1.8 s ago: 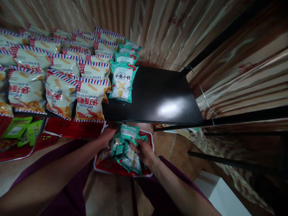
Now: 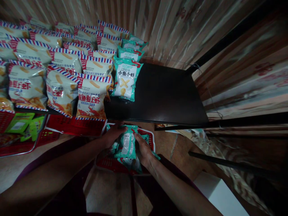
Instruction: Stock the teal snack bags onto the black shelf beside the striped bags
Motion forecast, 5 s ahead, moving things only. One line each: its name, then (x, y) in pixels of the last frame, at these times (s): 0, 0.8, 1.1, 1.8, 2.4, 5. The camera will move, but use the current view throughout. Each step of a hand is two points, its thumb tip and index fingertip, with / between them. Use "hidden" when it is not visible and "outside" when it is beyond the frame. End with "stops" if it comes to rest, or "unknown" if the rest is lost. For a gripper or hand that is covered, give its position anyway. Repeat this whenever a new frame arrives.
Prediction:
teal snack bag: (127, 143) (128, 140) (128, 141) (127, 139) (127, 139) (122, 149)
left hand: (128, 128)/(126, 125) (129, 138)/(129, 133) (128, 139)/(129, 135) (127, 138)/(128, 133) (129, 142)/(130, 135) (120, 131)/(117, 134)

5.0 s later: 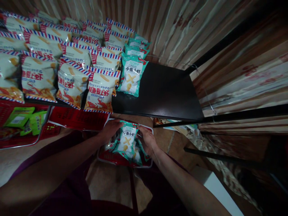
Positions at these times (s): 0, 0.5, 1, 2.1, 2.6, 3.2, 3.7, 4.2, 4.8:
teal snack bag: (127, 140) (128, 137) (128, 134) (123, 135) (122, 134) (127, 138) (130, 138) (129, 138) (127, 132)
left hand: (125, 124)/(122, 127) (123, 122)/(120, 126) (123, 121)/(122, 122) (123, 128)/(122, 126) (122, 127)/(121, 125) (128, 130)/(127, 127) (130, 130)/(129, 131) (129, 134)/(128, 133) (124, 127)/(124, 127)
right hand: (137, 126)/(138, 130) (136, 126)/(133, 129) (130, 144)/(132, 138) (123, 149)/(125, 138) (132, 141)/(130, 132) (135, 128)/(137, 130) (137, 128)/(138, 131) (137, 128)/(137, 131) (131, 140)/(133, 134)

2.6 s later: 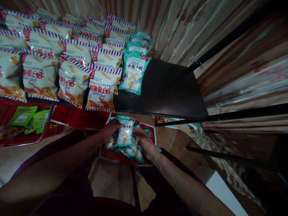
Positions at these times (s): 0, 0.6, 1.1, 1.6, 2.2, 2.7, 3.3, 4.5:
teal snack bag: (125, 133) (129, 137) (132, 137) (132, 137) (130, 131) (131, 132) (130, 131) (141, 136)
left hand: (124, 126)/(123, 123) (130, 129)/(130, 125) (132, 129)/(131, 129) (131, 132)/(130, 131) (126, 125)/(126, 126) (128, 126)/(128, 126) (132, 130)/(130, 126) (137, 139)/(136, 126)
right hand: (135, 140)/(133, 131) (138, 127)/(139, 129) (139, 127)/(140, 129) (140, 127)/(140, 130) (134, 138)/(135, 133) (135, 141)/(137, 135) (132, 143)/(134, 135) (142, 137)/(139, 131)

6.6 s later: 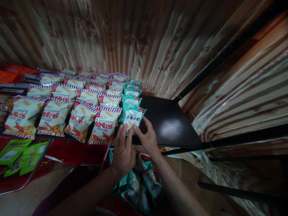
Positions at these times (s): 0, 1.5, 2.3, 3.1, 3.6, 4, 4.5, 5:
teal snack bag: (133, 120) (127, 123) stops
left hand: (129, 146)/(132, 130) (106, 158)/(112, 156) (107, 147)/(112, 142) (103, 141)/(107, 144) (106, 140)/(110, 139) (108, 143)/(111, 142) (109, 144)/(113, 144) (110, 139)/(114, 141)
right hand: (134, 127)/(140, 117) (112, 152)/(103, 140) (104, 139)/(104, 126) (105, 141)/(105, 128) (106, 137)/(106, 125) (109, 143)/(108, 131) (109, 147)/(108, 135) (108, 138)/(107, 126)

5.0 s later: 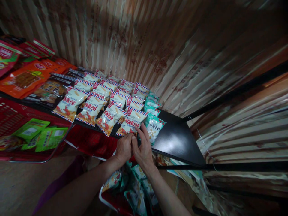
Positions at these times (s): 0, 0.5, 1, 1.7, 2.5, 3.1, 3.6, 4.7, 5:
left hand: (132, 139)/(135, 141) (133, 142)/(135, 143) (133, 144)/(135, 145) (116, 139)/(120, 139) (108, 132)/(109, 132) (108, 130)/(108, 129) (132, 168)/(135, 169) unknown
right hand: (135, 137)/(135, 127) (135, 140)/(134, 131) (134, 140)/(133, 131) (129, 119)/(123, 113) (122, 104)/(118, 101) (122, 107)/(119, 103) (149, 164)/(146, 155) (154, 176)/(148, 170) unknown

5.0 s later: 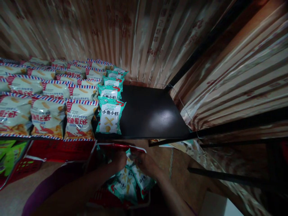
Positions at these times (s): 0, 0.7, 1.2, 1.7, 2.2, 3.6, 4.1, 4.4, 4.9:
teal snack bag: (129, 158) (123, 160) (126, 163) (123, 162) (126, 159) (126, 164) (126, 164) (125, 162) (127, 158)
left hand: (127, 157)/(127, 158) (119, 150)/(118, 152) (121, 149)/(121, 147) (114, 150)/(114, 151) (115, 156)/(116, 155) (125, 169)/(123, 163) (125, 170)/(125, 164) (125, 168)/(124, 163) (127, 165)/(125, 161)

